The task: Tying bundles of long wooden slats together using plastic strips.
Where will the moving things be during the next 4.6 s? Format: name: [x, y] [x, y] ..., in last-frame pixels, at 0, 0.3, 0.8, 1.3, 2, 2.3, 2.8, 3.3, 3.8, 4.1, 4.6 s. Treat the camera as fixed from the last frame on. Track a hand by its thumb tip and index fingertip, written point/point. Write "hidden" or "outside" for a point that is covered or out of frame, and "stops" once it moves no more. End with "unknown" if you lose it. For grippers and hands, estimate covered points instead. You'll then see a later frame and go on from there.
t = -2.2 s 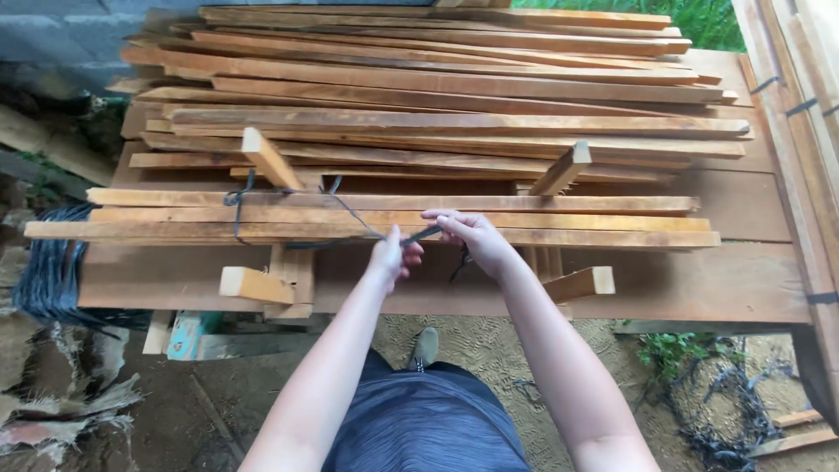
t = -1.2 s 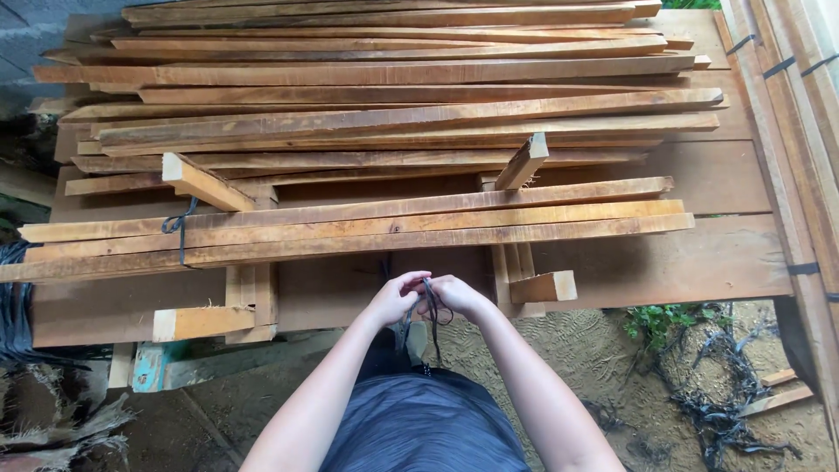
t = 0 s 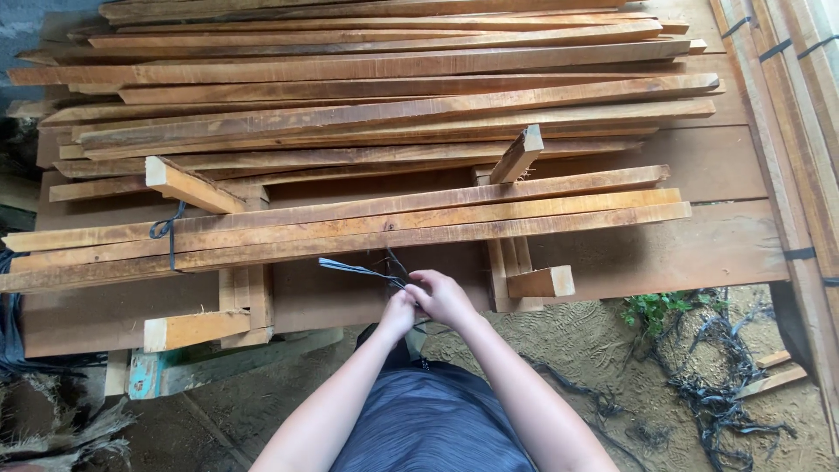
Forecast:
black plastic strip: [391, 278] [385, 293] [400, 281] [423, 278] [426, 281] [426, 284] [421, 190] [428, 179] [448, 200] [438, 196] [443, 184]
left hand: [415, 290]/[422, 302] [421, 306]/[429, 309] [405, 310]/[406, 312] [393, 239]/[396, 241] [427, 188]/[402, 200] [422, 202]/[409, 213] [426, 197]/[425, 212] [436, 132]/[440, 147] [458, 159]/[460, 170] [431, 156]/[443, 159] [434, 206]/[434, 203]
right hand: [411, 291]/[413, 279] [406, 294]/[404, 288] [407, 282]/[405, 288] [420, 260]/[419, 266] [433, 248]/[430, 247] [426, 247]/[424, 249] [409, 265]/[412, 266] [427, 281]/[430, 291] [432, 216]/[446, 196] [429, 193]/[431, 194] [434, 179]/[431, 186]

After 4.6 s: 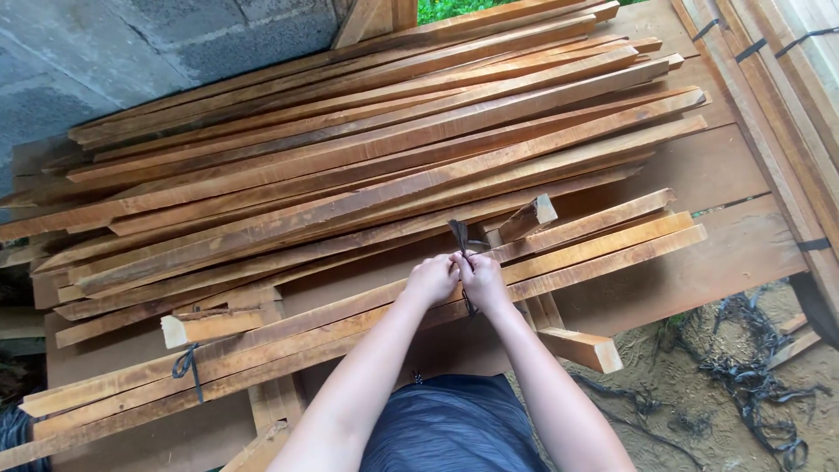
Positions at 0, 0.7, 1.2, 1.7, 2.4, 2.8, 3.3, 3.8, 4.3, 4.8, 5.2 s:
black plastic strip: [463, 252] [451, 236] [458, 242] [466, 248] [487, 279] [472, 279] [468, 253] [478, 253] [473, 252] [463, 239] [463, 235]
left hand: [457, 271]/[454, 265] [455, 233]/[457, 235] [454, 274]/[450, 265] [461, 240]/[463, 255] [466, 255]/[482, 268] [472, 263]/[478, 285] [464, 247]/[472, 267] [449, 239]/[460, 251] [464, 239]/[472, 258] [460, 246]/[466, 266] [462, 242]/[464, 263]
right hand: [456, 256]/[453, 261] [457, 256]/[453, 256] [454, 253]/[450, 257] [468, 269]/[466, 252] [481, 211]/[480, 197] [470, 197]/[484, 178] [463, 289]/[458, 289] [475, 268]/[460, 272] [470, 208]/[457, 215] [480, 222]/[466, 219] [463, 274]/[458, 272]

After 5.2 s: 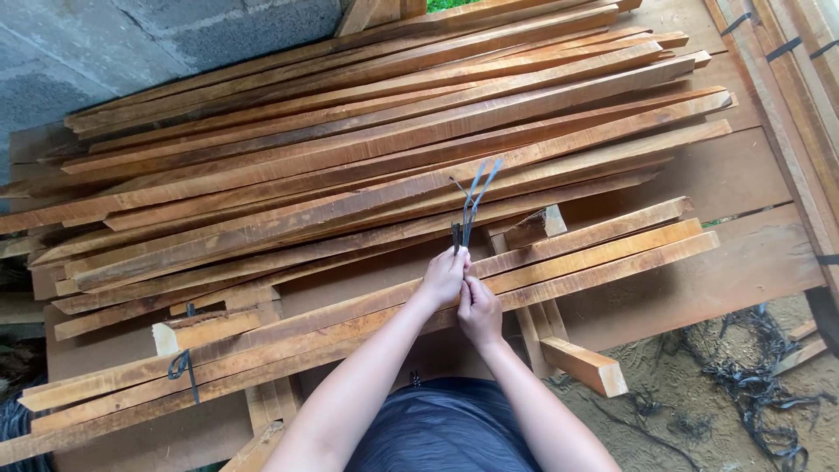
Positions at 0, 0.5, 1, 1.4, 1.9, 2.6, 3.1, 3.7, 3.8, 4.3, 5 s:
black plastic strip: [465, 243] [441, 243] [445, 233] [478, 228] [476, 230] [462, 252] [456, 248] [473, 242] [466, 242] [439, 235] [446, 247]
left hand: [463, 249]/[465, 271] [431, 265]/[435, 263] [430, 261]/[436, 263] [429, 230]/[447, 245] [449, 237]/[461, 250] [444, 250]/[460, 267] [450, 247]/[455, 266] [436, 240]/[450, 255] [436, 238]/[447, 256] [442, 239]/[448, 261] [446, 275]/[447, 268]
right hand: [464, 283]/[458, 280] [450, 265]/[452, 265] [451, 247]/[448, 254] [478, 239]/[465, 246] [476, 242]/[461, 248] [451, 214]/[445, 219] [457, 220]/[451, 220] [474, 258]/[463, 264] [464, 259]/[458, 260] [446, 268]/[440, 265] [441, 262]/[440, 263]

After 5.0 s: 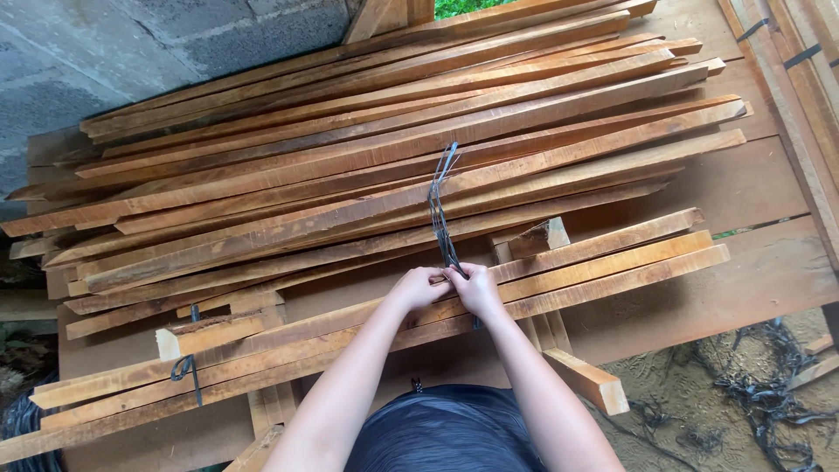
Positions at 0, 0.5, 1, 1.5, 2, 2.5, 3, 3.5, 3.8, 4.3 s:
black plastic strip: [451, 257] [468, 249] [466, 250] [455, 251] [455, 248] [460, 256] [470, 250] [471, 257] [463, 253] [456, 255]
left hand: [450, 285]/[451, 278] [445, 269]/[446, 275] [446, 268]/[450, 270] [448, 262]/[450, 268] [458, 262]/[458, 262] [450, 276]/[455, 272] [448, 273]/[451, 271] [453, 277]/[456, 274] [456, 279]/[461, 274] [461, 272]/[464, 272]
right hand: [446, 273]/[444, 273] [469, 258]/[456, 261] [465, 260]/[454, 263] [458, 265]/[448, 263] [456, 271]/[448, 274] [456, 268]/[448, 267] [470, 258]/[456, 263] [472, 209]/[458, 208] [471, 203]/[450, 205] [494, 251]/[484, 243]

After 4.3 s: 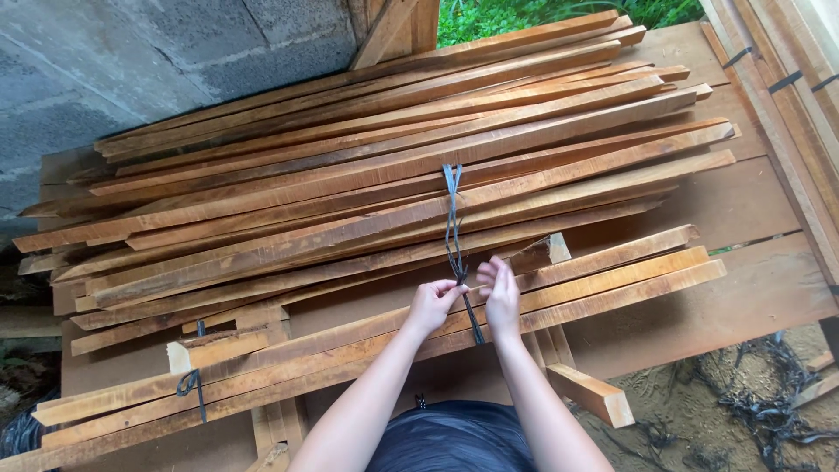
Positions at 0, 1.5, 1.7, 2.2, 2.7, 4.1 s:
black plastic strip: [459, 273] [447, 263] [447, 266] [445, 267] [440, 275] [443, 277]
left hand: [464, 289]/[467, 289] [463, 279]/[453, 271] [451, 270]/[439, 269] [455, 268]/[458, 283] [458, 288]/[458, 286] [454, 287]/[451, 290]
right hand: [496, 268]/[486, 261] [460, 287]/[453, 296] [460, 284]/[450, 293] [461, 279]/[457, 281] [468, 276]/[464, 281] [460, 302]/[456, 297]

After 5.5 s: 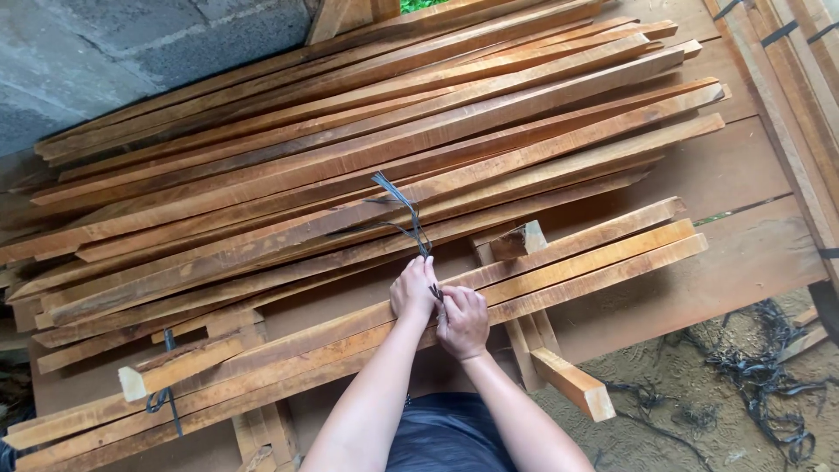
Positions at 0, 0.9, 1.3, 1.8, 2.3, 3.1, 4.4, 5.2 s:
black plastic strip: [426, 253] [428, 267] [429, 269] [425, 264] [428, 266] [437, 270] [434, 257] [421, 261]
left hand: [429, 254]/[429, 270] [434, 269]/[432, 284] [426, 268]/[430, 281] [423, 266]/[432, 283] [430, 266]/[431, 281] [435, 283]/[431, 293] [436, 262]/[438, 281] [433, 261]/[438, 278]
right hand: [435, 299]/[441, 304] [434, 295]/[437, 297] [433, 289]/[435, 296] [436, 286]/[441, 289] [434, 283]/[440, 290] [437, 285]/[445, 292] [444, 278]/[442, 292] [432, 314]/[435, 318]

